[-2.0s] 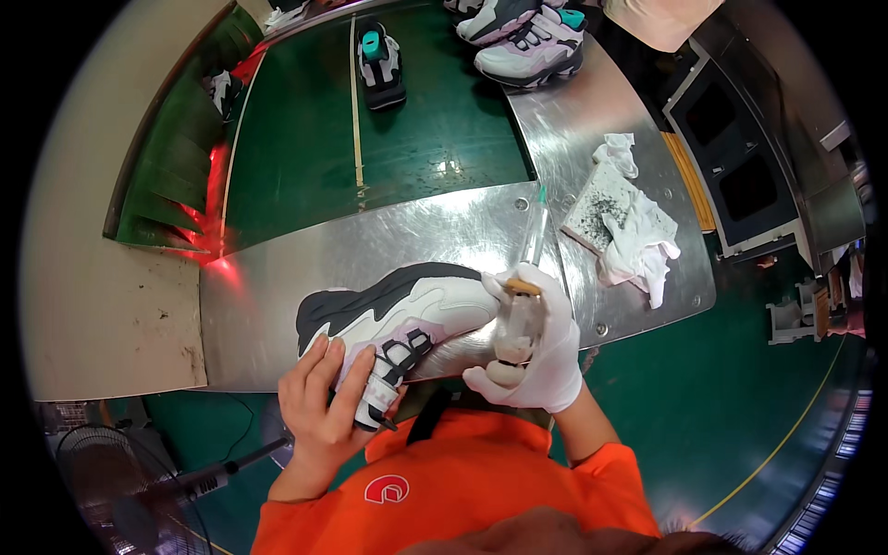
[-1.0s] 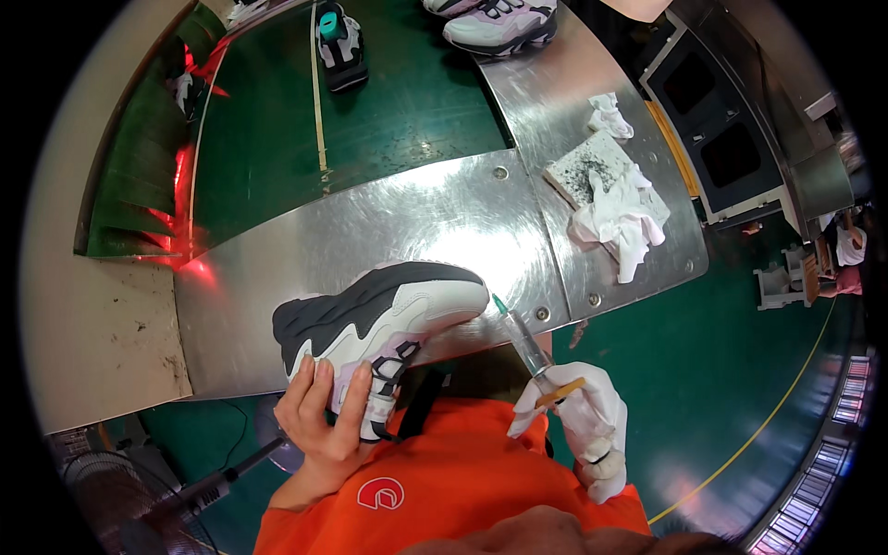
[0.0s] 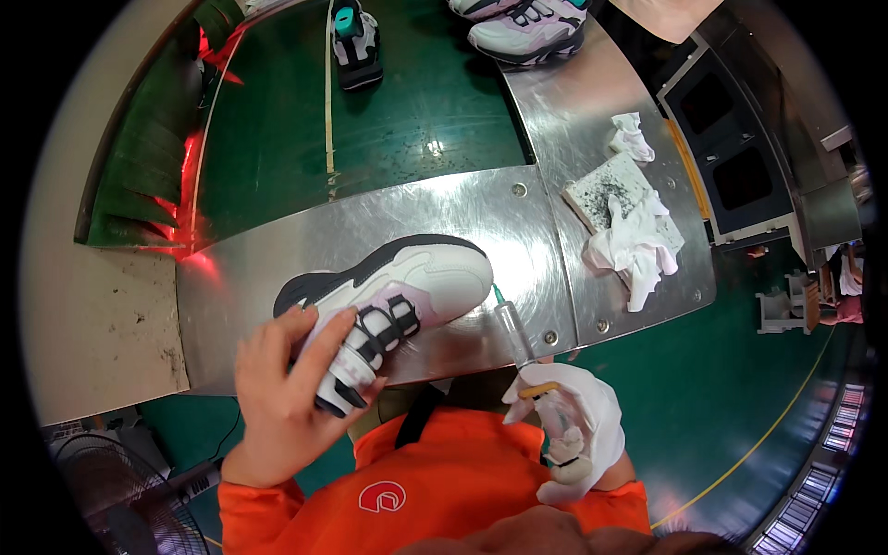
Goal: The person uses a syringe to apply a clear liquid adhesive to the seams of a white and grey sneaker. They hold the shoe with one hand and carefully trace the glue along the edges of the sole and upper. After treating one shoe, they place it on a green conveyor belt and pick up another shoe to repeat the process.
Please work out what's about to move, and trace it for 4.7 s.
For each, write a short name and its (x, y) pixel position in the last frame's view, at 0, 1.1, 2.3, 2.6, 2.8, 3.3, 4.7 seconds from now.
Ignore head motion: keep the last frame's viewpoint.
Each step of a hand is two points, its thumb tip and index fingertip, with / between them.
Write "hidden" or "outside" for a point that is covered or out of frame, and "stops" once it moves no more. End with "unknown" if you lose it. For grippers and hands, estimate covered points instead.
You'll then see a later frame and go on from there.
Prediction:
glue syringe with green tip: (524, 354) (505, 307) (328, 224) (350, 239) (368, 247) (396, 255) (380, 105)
white and grey sneaker: (384, 305) (363, 275) (303, 268) (302, 266) (302, 266) (309, 257) (300, 259)
left hand: (360, 385)/(344, 319) (462, 243)/(454, 238) (205, 207)/(240, 195) (208, 207)/(245, 195) (208, 205)/(245, 194) (215, 204)/(248, 194) (208, 205)/(240, 190)
right hand: (532, 486)/(524, 372) (542, 444)/(515, 321) (421, 295)/(359, 226) (446, 323)/(382, 243) (467, 339)/(404, 235) (523, 329)/(425, 244) (346, 197)/(361, 99)

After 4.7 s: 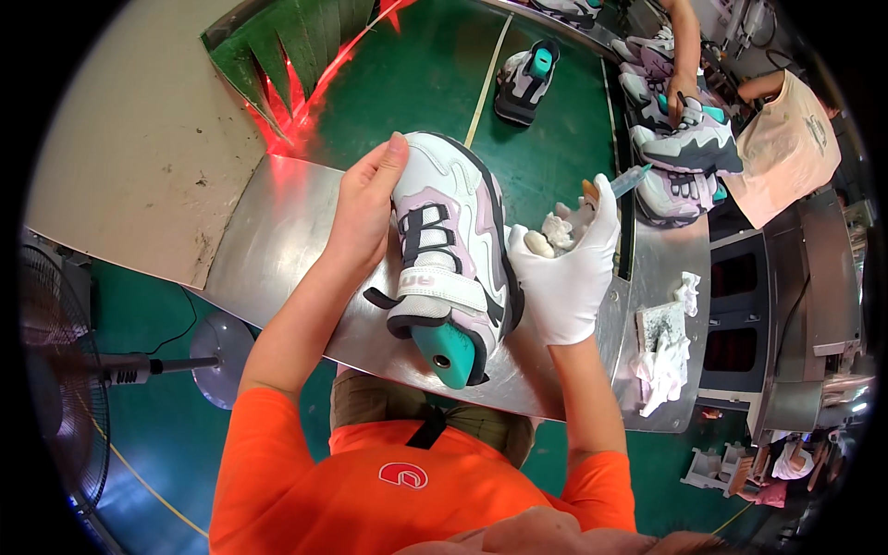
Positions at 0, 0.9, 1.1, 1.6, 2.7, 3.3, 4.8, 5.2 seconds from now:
glue syringe with green tip: (608, 194) (636, 378) (633, 382) (630, 387) hidden (624, 380) (627, 389) (615, 390)
white and grey sneaker: (451, 253) (445, 258) (432, 265) (362, 97) (335, 105) (351, 59) (348, 73) hidden
white and grey sneaker: (526, 83) (526, 83) (526, 83) (526, 83) (526, 83) (526, 83) (403, 61) (300, 51)
left hand: (395, 138)/(428, 149) (424, 172)/(437, 169) (385, 183)/(395, 187) (308, 121)/(324, 127) (253, 113)/(275, 93) (299, 89)/(315, 91) (443, 82)/(444, 67) (329, 65)/(344, 51)
right hand: (525, 231)/(599, 178) (592, 383)/(649, 371) (583, 390)/(640, 378) (584, 390)/(639, 382) (591, 376)/(639, 360) (583, 386)/(638, 374) (572, 392)/(634, 377) (593, 374)/(611, 377)

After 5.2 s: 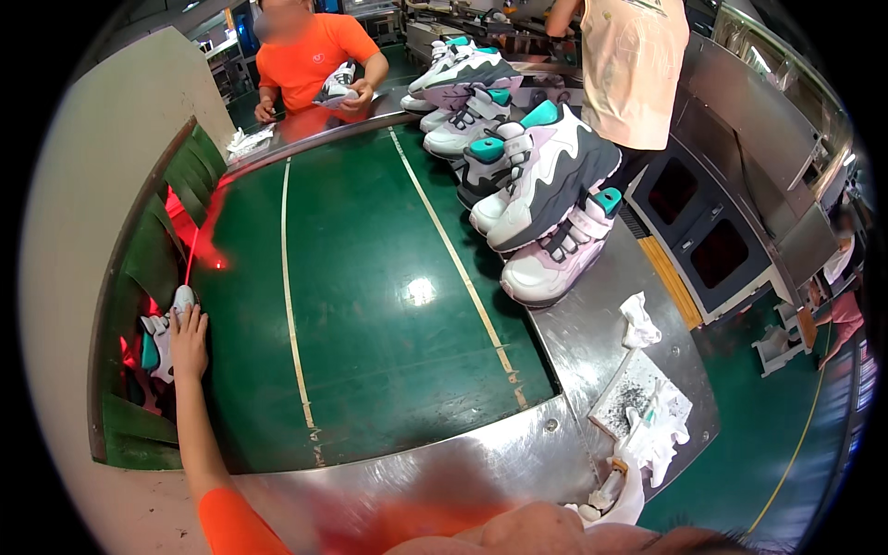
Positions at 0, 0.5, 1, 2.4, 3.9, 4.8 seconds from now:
glue syringe with green tip: (617, 472) (629, 454) (617, 447) (665, 450) (636, 541) (629, 525)
white and grey sneaker: (552, 180) (552, 180) (552, 180) (545, 232) (426, 544) (428, 538)
left hand: (198, 334)/(199, 314) (200, 377)/(176, 347) (418, 239)/(392, 222) (504, 202)/(537, 169) outside outside
right hand: (581, 484)/(611, 454) (586, 495)/(606, 462) (593, 506)/(623, 453) (690, 484)/(660, 439) outside/(642, 523) outside/(633, 504)

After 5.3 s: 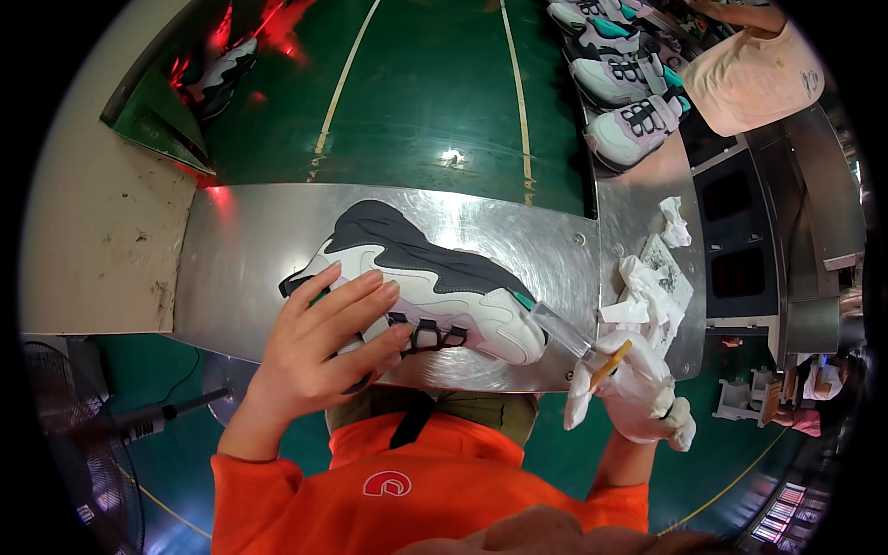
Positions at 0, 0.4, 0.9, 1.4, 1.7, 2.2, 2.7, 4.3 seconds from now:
glue syringe with green tip: (576, 343) (572, 339) (588, 355) (580, 352) (580, 358) (579, 366) (583, 372) (521, 344)
white and grey sneaker: (416, 289) (413, 289) (417, 295) (425, 316) (423, 319) (423, 320) (422, 319) (485, 243)
left hand: (379, 353)/(402, 330) (378, 351)/(402, 334) (375, 357)/(397, 334) (399, 385)/(402, 356) (400, 388)/(405, 359) (398, 385)/(406, 361) (402, 389)/(410, 362) (438, 277)/(466, 203)
right hand: (679, 454)/(592, 341) (679, 452)/(586, 342) (681, 456)/(601, 352) (663, 440)/(592, 353) (657, 450)/(593, 363) (646, 460)/(588, 371) (646, 474)/(594, 375) (498, 453)/(510, 363)

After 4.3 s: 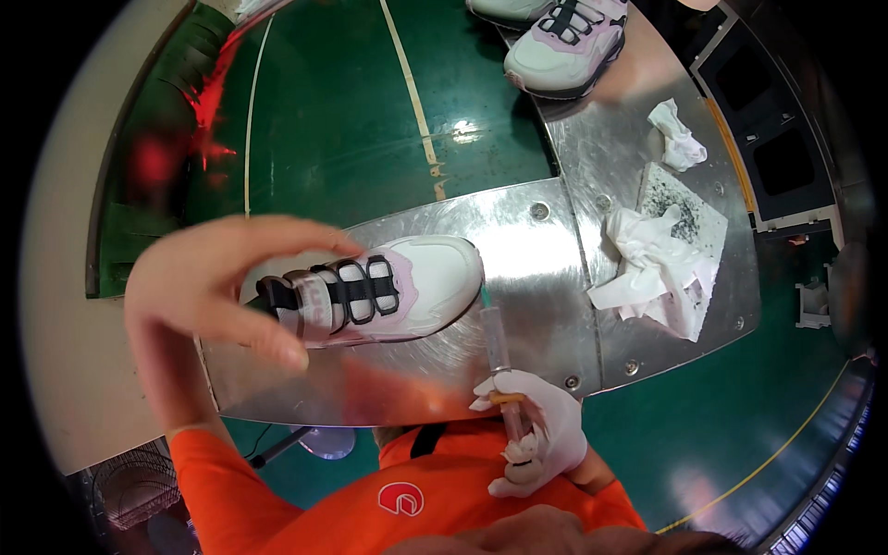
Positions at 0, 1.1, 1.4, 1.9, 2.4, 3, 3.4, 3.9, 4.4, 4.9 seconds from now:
glue syringe with green tip: (499, 361) (261, 341) (324, 307) (415, 324) (428, 333) (411, 199) (399, 216) (402, 209) (406, 143) (309, 152)
white and grey sneaker: (372, 293) (303, 345) (320, 319) (326, 315) stops
left hand: (314, 361)/(344, 253) (208, 273)/(230, 219) (219, 251)/(244, 221) (223, 244)/(252, 222) (228, 241)/(254, 222) (219, 249)/(244, 222) stops
right hand: (490, 484)/(487, 387) (420, 541)/(312, 302) (438, 479)/(372, 292) (519, 451)/(454, 321) (551, 472)/(466, 314) (376, 276)/(411, 171) (359, 283)/(399, 188) (369, 284)/(407, 189) (393, 249)/(389, 145) (367, 257)/(300, 190)

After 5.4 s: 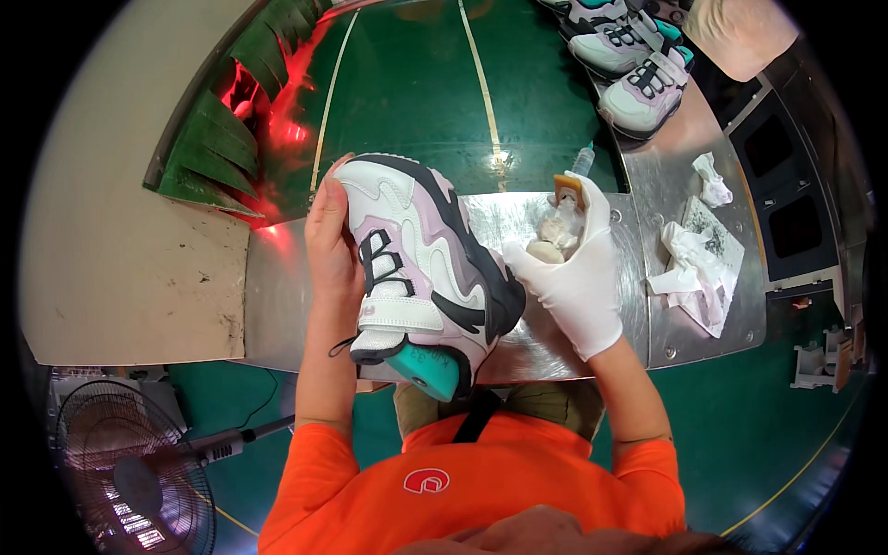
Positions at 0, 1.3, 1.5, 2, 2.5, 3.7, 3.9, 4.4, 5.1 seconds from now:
glue syringe with green tip: (572, 191) (653, 311) (664, 315) (662, 317) (664, 313) (662, 312) (685, 331) (724, 299) (689, 320)
white and grey sneaker: (423, 271) (433, 216) (407, 132) (270, 109) (270, 107) (275, 101) stops
left hand: (333, 180)/(361, 161) (436, 155)/(444, 152) (382, 101)/(385, 109) (255, 144)/(262, 150) (261, 142)/(270, 150) (393, 105)/(376, 93) (625, 222)/(628, 192) (704, 246)/(707, 240) (642, 70)/(672, 87)
right hand: (507, 249)/(561, 177) (605, 327)/(668, 283) (608, 339)/(665, 300) (607, 337)/(669, 301) (610, 335)/(666, 301) (610, 335)/(676, 290) (640, 369)/(689, 315) (727, 340)/(724, 288) (638, 400)/(682, 326)

